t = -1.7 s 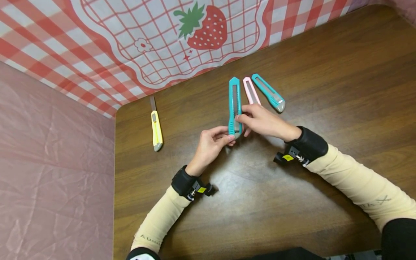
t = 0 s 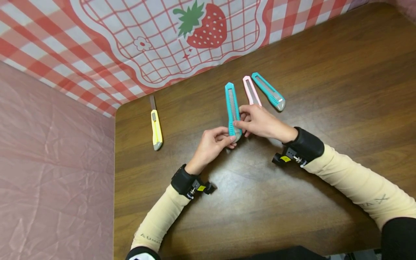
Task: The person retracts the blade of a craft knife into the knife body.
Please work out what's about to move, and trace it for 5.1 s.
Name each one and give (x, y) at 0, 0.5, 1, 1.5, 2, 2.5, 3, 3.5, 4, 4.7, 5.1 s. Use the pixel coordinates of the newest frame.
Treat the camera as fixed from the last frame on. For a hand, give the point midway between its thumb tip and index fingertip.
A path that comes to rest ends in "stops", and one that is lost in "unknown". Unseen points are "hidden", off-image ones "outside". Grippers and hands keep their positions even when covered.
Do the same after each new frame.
yellow craft knife: (157, 130) (157, 130) (157, 130) (157, 130) (157, 130) (157, 130) (157, 130) (156, 130) (156, 130) (167, 130) (191, 126)
left hand: (239, 135) (238, 135) (234, 131) (237, 131) (240, 130) (241, 129) (214, 119) (158, 121) (163, 130) (173, 135) (197, 133)
right hand: (239, 123) (238, 121) (239, 117) (245, 112) (245, 115) (245, 115) (243, 116) (243, 117) (243, 119) (242, 120) (239, 120)

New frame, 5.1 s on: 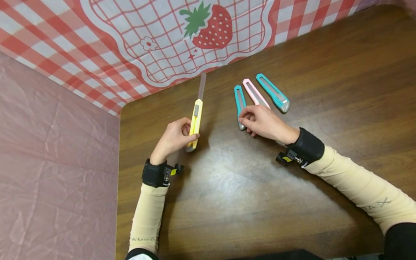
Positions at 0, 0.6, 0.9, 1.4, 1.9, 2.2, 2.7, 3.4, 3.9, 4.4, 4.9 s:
yellow craft knife: (195, 126) (230, 133) (233, 132) (239, 128) (242, 126) stops
left hand: (201, 132) (232, 140) (238, 140) (243, 147) (245, 147) (246, 148) (246, 149) (247, 150) (246, 146) stops
right hand: (242, 121) (236, 125) (239, 123) (241, 115) (246, 108) (247, 110) (247, 111) (248, 112) (247, 110) (246, 113) (246, 116)

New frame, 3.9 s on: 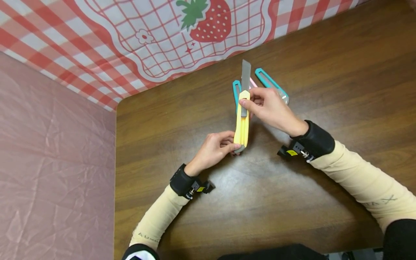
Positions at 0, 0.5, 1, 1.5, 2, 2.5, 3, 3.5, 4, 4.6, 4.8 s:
right hand: (247, 106) (245, 110) (245, 112) (244, 114) (243, 114) (241, 112) (243, 112) (243, 114) (240, 111) (240, 113) (239, 115)

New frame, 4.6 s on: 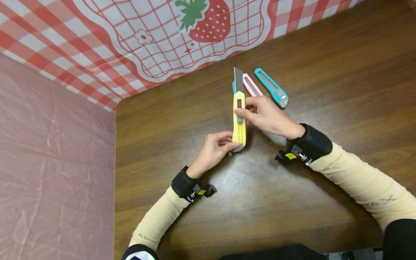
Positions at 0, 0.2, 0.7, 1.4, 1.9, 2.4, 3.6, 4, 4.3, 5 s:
right hand: (239, 113) (239, 115) (238, 114) (238, 117) (242, 121) (241, 123) (238, 121) (238, 120) (238, 121) (237, 124)

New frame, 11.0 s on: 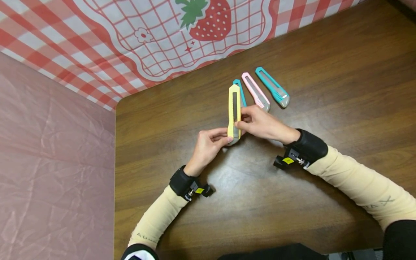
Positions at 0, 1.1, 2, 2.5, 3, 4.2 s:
yellow craft knife: (235, 114) (232, 116) (226, 106) stops
left hand: (236, 134) (234, 131) (229, 115) (229, 114) stops

